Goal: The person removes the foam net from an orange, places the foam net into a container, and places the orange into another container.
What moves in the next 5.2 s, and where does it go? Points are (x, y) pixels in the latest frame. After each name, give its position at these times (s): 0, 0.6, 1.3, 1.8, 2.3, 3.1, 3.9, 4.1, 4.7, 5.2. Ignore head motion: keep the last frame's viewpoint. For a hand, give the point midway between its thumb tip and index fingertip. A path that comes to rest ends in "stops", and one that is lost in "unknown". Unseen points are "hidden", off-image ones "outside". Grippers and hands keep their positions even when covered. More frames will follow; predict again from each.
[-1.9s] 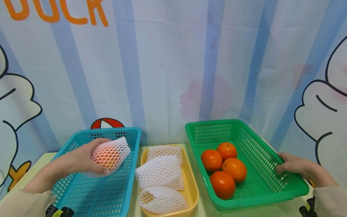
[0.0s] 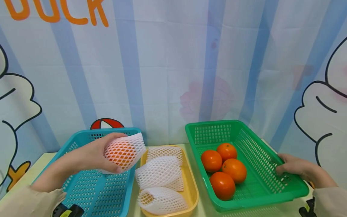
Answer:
orange: (120, 154) (126, 154) (131, 154) (133, 154) (137, 155) (139, 154) (142, 155) (143, 155) (147, 155) (150, 156)
white foam net: (124, 153) (130, 153) (134, 153) (137, 153) (140, 153) (142, 153) (146, 154) (147, 154) (150, 153) (154, 154)
left hand: (128, 148) (133, 147) (138, 148) (140, 147) (143, 149) (145, 149) (149, 149) (150, 149) (153, 150) (155, 150)
right hand: (267, 160) (267, 160) (267, 160) (268, 159) (267, 152) (262, 143) (248, 138) (244, 137) (236, 136) (228, 136)

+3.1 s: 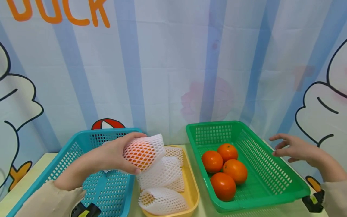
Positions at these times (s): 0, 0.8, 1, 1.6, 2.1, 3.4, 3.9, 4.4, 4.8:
orange: (140, 155) (143, 156) (144, 156) (148, 156) (151, 156) (166, 157) (171, 158) (174, 158) (176, 156)
white foam net: (143, 154) (147, 154) (148, 154) (151, 154) (155, 155) (170, 155) (175, 157) (178, 156) (179, 154)
left hand: (146, 149) (150, 150) (151, 150) (154, 150) (156, 150) (170, 152) (175, 153) (178, 153) (178, 151)
right hand: (263, 143) (248, 139) (245, 138) (237, 137) (229, 137) (207, 141) (199, 144) (191, 146) (186, 147)

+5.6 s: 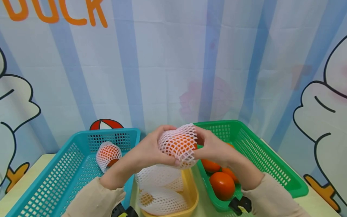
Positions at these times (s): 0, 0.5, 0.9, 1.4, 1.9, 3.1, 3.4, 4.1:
orange: (181, 146) (187, 146) (192, 145) (204, 143) (221, 141) (245, 152) (247, 156) (246, 159)
white foam net: (178, 146) (179, 148) (178, 150) (165, 165) (165, 163) (166, 158) (166, 157) (174, 161)
left hand: (178, 141) (169, 147) (163, 151) (155, 158) (155, 153) (153, 147) (152, 146) (146, 145)
right hand: (182, 141) (187, 141) (192, 137) (200, 135) (213, 134) (232, 144) (233, 147) (232, 150)

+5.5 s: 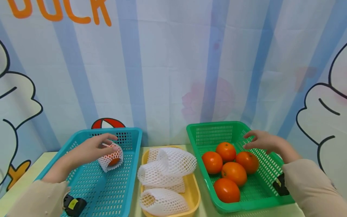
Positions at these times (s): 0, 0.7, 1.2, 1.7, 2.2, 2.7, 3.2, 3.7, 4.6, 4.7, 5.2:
orange wrapped in white foam net: (111, 157) (111, 157) (111, 157) (111, 157) (111, 157) (114, 154) (118, 155) (118, 157) (113, 152) (114, 150) (115, 146)
left hand: (123, 142) (111, 142) (108, 143) (108, 144) unknown
right hand: (237, 140) (258, 144) (266, 154) (270, 158) stops

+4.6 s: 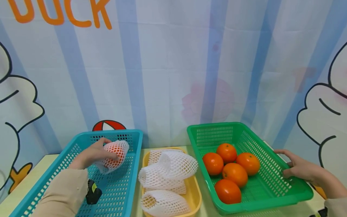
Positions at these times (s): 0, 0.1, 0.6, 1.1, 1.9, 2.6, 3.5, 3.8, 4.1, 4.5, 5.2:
orange wrapped in white foam net: (113, 156) (113, 154) (113, 150) (115, 149) (119, 147) (123, 148) (128, 149) (128, 149) (130, 149) (132, 149) (138, 150)
left hand: (120, 148) (120, 147) (119, 143) (120, 141) (124, 140) (128, 141) (132, 141) (132, 141) (133, 142) (135, 142) (141, 143)
right hand: (271, 158) (271, 158) (271, 158) (271, 158) (271, 158) (271, 159) (271, 155) (270, 153) (269, 151) (266, 148) (259, 145)

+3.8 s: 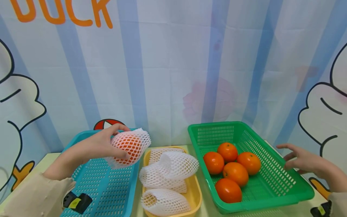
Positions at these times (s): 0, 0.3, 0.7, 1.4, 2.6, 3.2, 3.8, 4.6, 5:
orange wrapped in white foam net: (129, 148) (131, 148) (133, 148) (139, 149) (146, 152) (150, 153) (155, 154) (162, 156) (165, 157)
left hand: (133, 140) (135, 141) (136, 141) (142, 142) (148, 146) (151, 147) (156, 147) (163, 149) (165, 150)
right hand: (271, 152) (270, 150) (267, 148) (260, 145) (243, 142) (240, 141) (233, 141) (220, 142) (214, 142)

